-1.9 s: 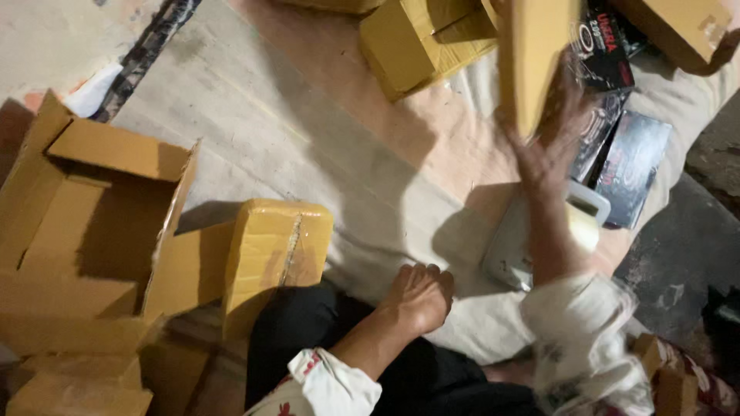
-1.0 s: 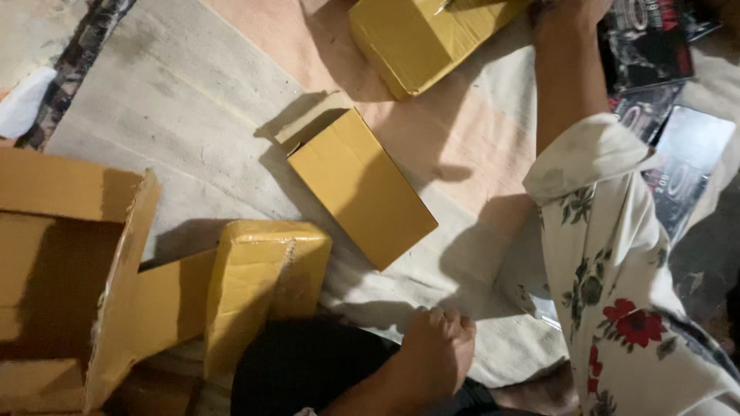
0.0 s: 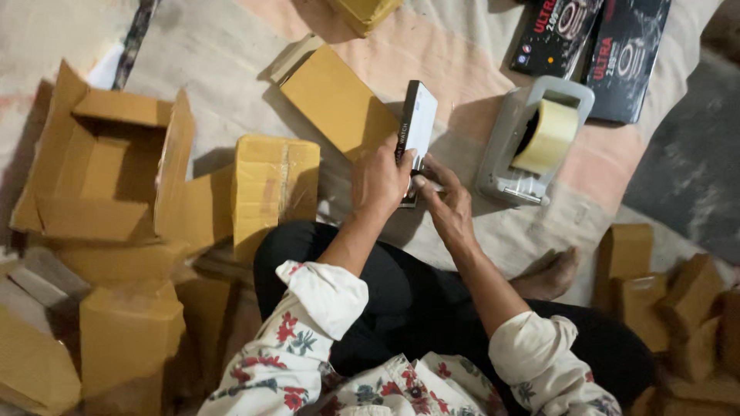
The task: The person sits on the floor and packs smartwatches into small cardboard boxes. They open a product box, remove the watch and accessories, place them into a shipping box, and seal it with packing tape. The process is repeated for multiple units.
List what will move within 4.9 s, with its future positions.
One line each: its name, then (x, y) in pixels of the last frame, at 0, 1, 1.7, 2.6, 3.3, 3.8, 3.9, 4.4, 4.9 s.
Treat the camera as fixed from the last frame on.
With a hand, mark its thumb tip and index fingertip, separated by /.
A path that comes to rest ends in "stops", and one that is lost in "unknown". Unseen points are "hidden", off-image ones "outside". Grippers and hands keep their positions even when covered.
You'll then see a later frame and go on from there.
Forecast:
black ULTRA smartwatch box lid: (408, 133) (393, 122) (337, 111) (326, 101) stops
white smartwatch box tray: (422, 133) (416, 168) (467, 140) (470, 137) (373, 125) (400, 145) (399, 145) (403, 157) (409, 158)
smartwatch body: hidden (432, 133) hidden (432, 119) (435, 114) (457, 152) (464, 158) (471, 155) (549, 196)
black ribbed watch strap: hidden (418, 181) (466, 143) (396, 151) stops
left hand: (414, 149)/(404, 136) (367, 141)/(351, 115) (320, 126)/(295, 111) (394, 116)/(402, 131) (363, 115)/(364, 109) (391, 132)/(379, 143) (392, 132)/(385, 141) (400, 141)/(399, 139) (409, 142)/(408, 139)
right hand: (418, 181)/(429, 156) (449, 174)/(448, 164) (454, 175)/(469, 167) (497, 191)/(467, 161) (426, 127)/(441, 105) (515, 154)/(466, 151) (529, 158)/(471, 155) (532, 160)/(466, 158) (595, 172)/(507, 128)

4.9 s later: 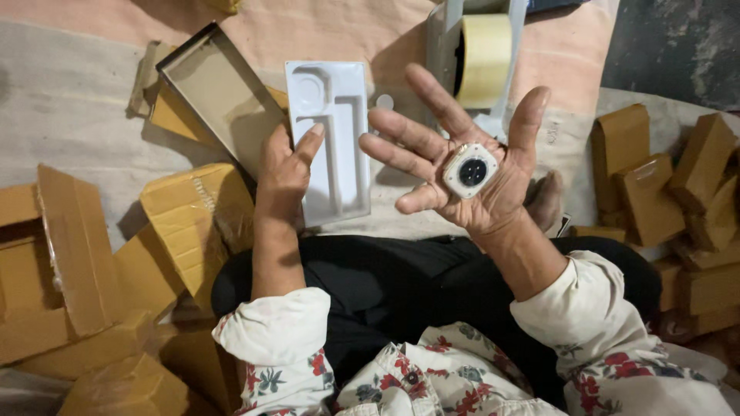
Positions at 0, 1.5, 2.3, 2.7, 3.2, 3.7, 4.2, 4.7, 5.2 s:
white smartwatch box tray: (330, 141) (331, 144) (334, 146) (336, 147) (386, 171) (389, 177) (352, 155) (261, 126) (250, 126)
smartwatch body: (471, 171) (409, 142) (390, 147) (416, 145) (398, 135) (372, 128) (313, 103) (196, 89) (178, 94)
white charging cable: (384, 103) (384, 103) (384, 103) (384, 103) (384, 103) (384, 103) (384, 103) (384, 103) (382, 118)
left hand: (319, 125)/(322, 117) (317, 129)/(321, 121) (320, 128)/(324, 123) (325, 130)/(327, 122) (372, 166)/(370, 136) (380, 171)/(381, 137) (312, 129)/(338, 130) (204, 117)/(235, 113) (186, 124)/(227, 129)
right hand: (546, 89)/(410, 76) (455, 103)/(397, 113) (472, 97)/(385, 111) (429, 116)/(394, 120) (407, 124)/(409, 116) (396, 126)/(406, 131) (402, 129)/(410, 131) (393, 148)/(395, 138) (388, 146)/(395, 139)

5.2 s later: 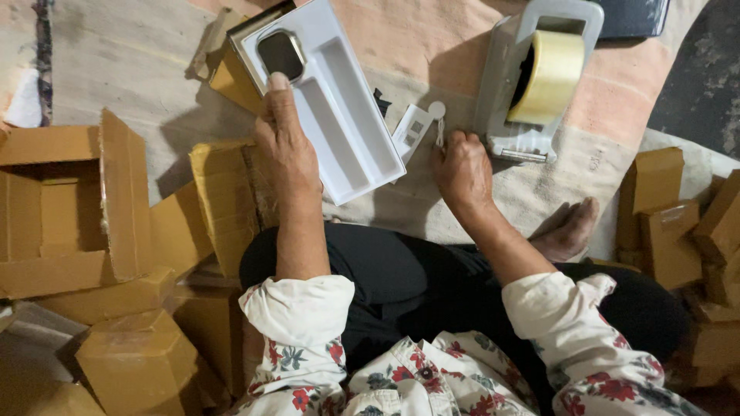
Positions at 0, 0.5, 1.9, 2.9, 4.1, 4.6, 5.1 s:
white smartwatch box tray: (325, 102) (380, 108) (379, 113) (262, 97) (376, 108) (399, 102) (390, 103)
smartwatch body: (280, 55) (347, 60) (349, 66) (188, 79) (339, 63) (363, 67) (354, 71)
white charging cable: (438, 120) (385, 139) (366, 143) (291, 126) (380, 152) (408, 133) (436, 119)
white leaflet with QR codes: (409, 133) hidden hidden (426, 119) hidden hidden hidden
left hand: (275, 86)/(299, 101) (337, 90)/(357, 112) (342, 95)/(360, 120) (195, 116)/(226, 94) (332, 96)/(358, 110) (369, 99)/(378, 121) (368, 100)/(378, 112)
right hand: (438, 148)/(446, 143) (399, 179)/(411, 165) (385, 176)/(394, 161) (405, 146)/(452, 103) (472, 139)/(478, 129) (425, 145)/(441, 147) (451, 140)/(448, 126)

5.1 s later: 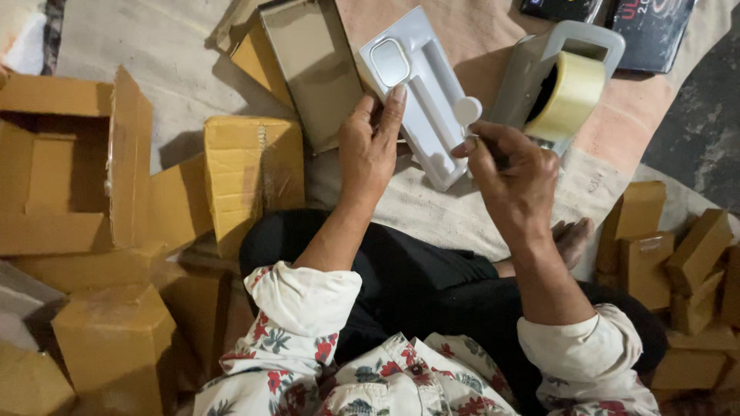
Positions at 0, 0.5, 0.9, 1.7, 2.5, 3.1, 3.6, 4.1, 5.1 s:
white smartwatch box tray: (421, 98) (426, 106) (420, 98) (326, 70) (346, 75) (349, 81) (358, 86) (440, 132) (355, 92)
smartwatch body: (390, 62) (396, 64) (385, 55) (266, 45) (292, 38) (301, 43) (314, 47) (422, 83) (311, 50)
white charging cable: (468, 118) (426, 128) (432, 131) (353, 105) (369, 108) (370, 115) (374, 122) (425, 169) (367, 129)
black ribbed watch strap: hidden hidden hidden (455, 132) (457, 132) (460, 142) (470, 129) (456, 143) (387, 104)
black watch strap with buckle: hidden hidden hidden hidden hidden hidden (447, 130) (442, 127) (433, 123)
left hand: (402, 92)/(405, 106) (401, 93)/(408, 112) (389, 88)/(397, 110) (276, 73)/(297, 65) (302, 71)/(321, 77) (308, 74)/(324, 91) (319, 73)/(334, 96) (412, 108)/(397, 129) (312, 75)/(330, 87)
right hand: (475, 141)/(473, 127) (435, 150)/(452, 154) (473, 134)/(474, 132) (436, 154)/(455, 129) (442, 155)/(468, 134) (469, 145)/(473, 140) (478, 141)/(485, 130) (464, 142)/(473, 134) (451, 139)/(448, 112)

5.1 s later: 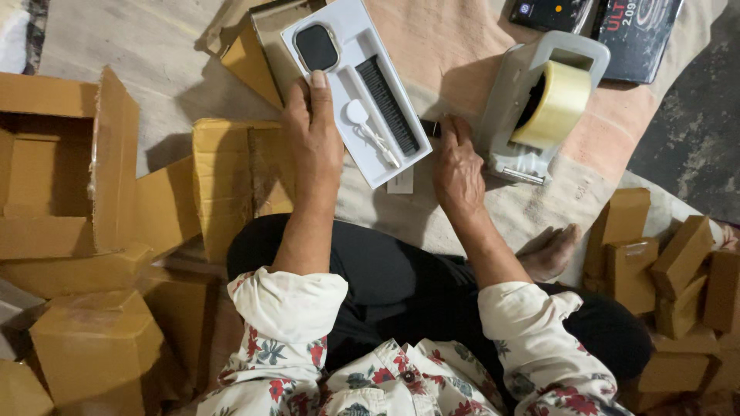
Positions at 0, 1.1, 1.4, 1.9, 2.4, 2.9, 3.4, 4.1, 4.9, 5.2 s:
black ULTRA smartwatch box lid: (275, 49) (275, 49) (275, 49) (275, 49) (275, 49) (275, 49) (275, 49) (290, 63) (425, 91) (463, 97)
white smartwatch box tray: (357, 92) (418, 127) (369, 91) (332, 80) (400, 99) (410, 117) (426, 113) (441, 96) (444, 107) hidden
smartwatch body: (316, 47) (400, 73) (333, 39) (279, 45) (375, 49) (389, 62) (410, 53) (437, 33) (439, 47) hidden
white charging cable: (368, 129) (407, 161) (379, 126) (352, 114) (394, 129) hidden hidden hidden hidden hidden
black ribbed watch strap: (387, 106) (434, 121) (392, 79) (345, 60) (389, 89) (430, 117) (442, 108) (458, 95) (451, 100) hidden
black watch strap with buckle: (430, 128) (432, 168) (408, 119) (376, 95) (404, 131) (431, 166) (436, 159) (442, 145) (435, 147) hidden
white leaflet with QR codes: (400, 181) (400, 181) (400, 181) (418, 147) (423, 125) (406, 135) (405, 142) (419, 122) (418, 124) hidden
left hand: (316, 73)/(332, 86) (392, 101)/(382, 122) (332, 76)/(344, 81) (286, 75)/(307, 76) (368, 80)/(370, 100) (381, 87)/(382, 108) (346, 71)/(339, 80) (315, 106)/(241, 67) (416, 131)/(395, 101) (447, 162)/(407, 57)
right hand: (447, 145)/(446, 118) (442, 141)/(452, 144) (461, 131)/(463, 135) (427, 157)/(434, 156) (438, 150)/(444, 150) (426, 155)/(443, 155) (447, 141)/(447, 151) (459, 123)/(455, 129) (445, 130)/(449, 138) (449, 126)/(431, 123)

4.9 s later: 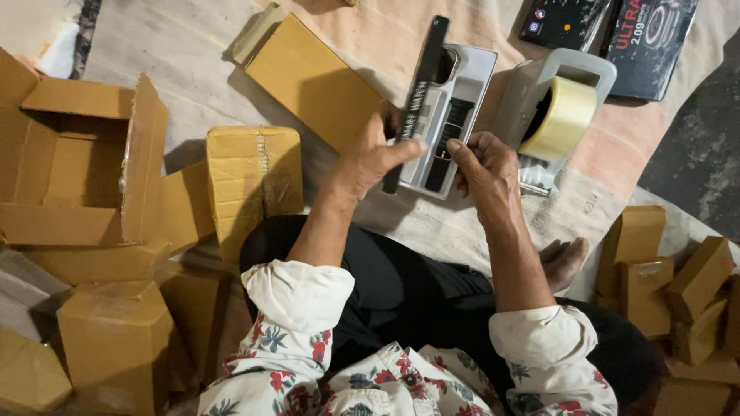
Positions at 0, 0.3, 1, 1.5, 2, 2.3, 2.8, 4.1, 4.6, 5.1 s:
small brown cardboard shipping box: (312, 83) (312, 83) (312, 83) (312, 83) (312, 83) (337, 96) (492, 147) (520, 196) (520, 212) (496, 172)
black ULTRA smartwatch box lid: (416, 102) (448, 107) (489, 107) (471, 133) (559, 142) (579, 161) (641, 163) (546, 168) (598, 198) (524, 189)
left hand: (423, 144)/(404, 116) (453, 173)/(414, 75) (423, 136)/(392, 55) (404, 98)/(402, 101) (355, 104)/(325, 79) (341, 49)/(245, 13) (447, 132)/(422, 62) (421, 133)/(423, 115) (446, 160)/(435, 116) (442, 176)/(426, 135)
right hand: (451, 143)/(456, 152) (455, 139)/(439, 137) (463, 144)/(457, 134) (482, 154)/(469, 144) (542, 163)/(528, 154) (539, 168)/(529, 156) (538, 167)/(557, 144) (507, 177)/(526, 154) (469, 188)/(523, 143) (438, 169)/(445, 138)

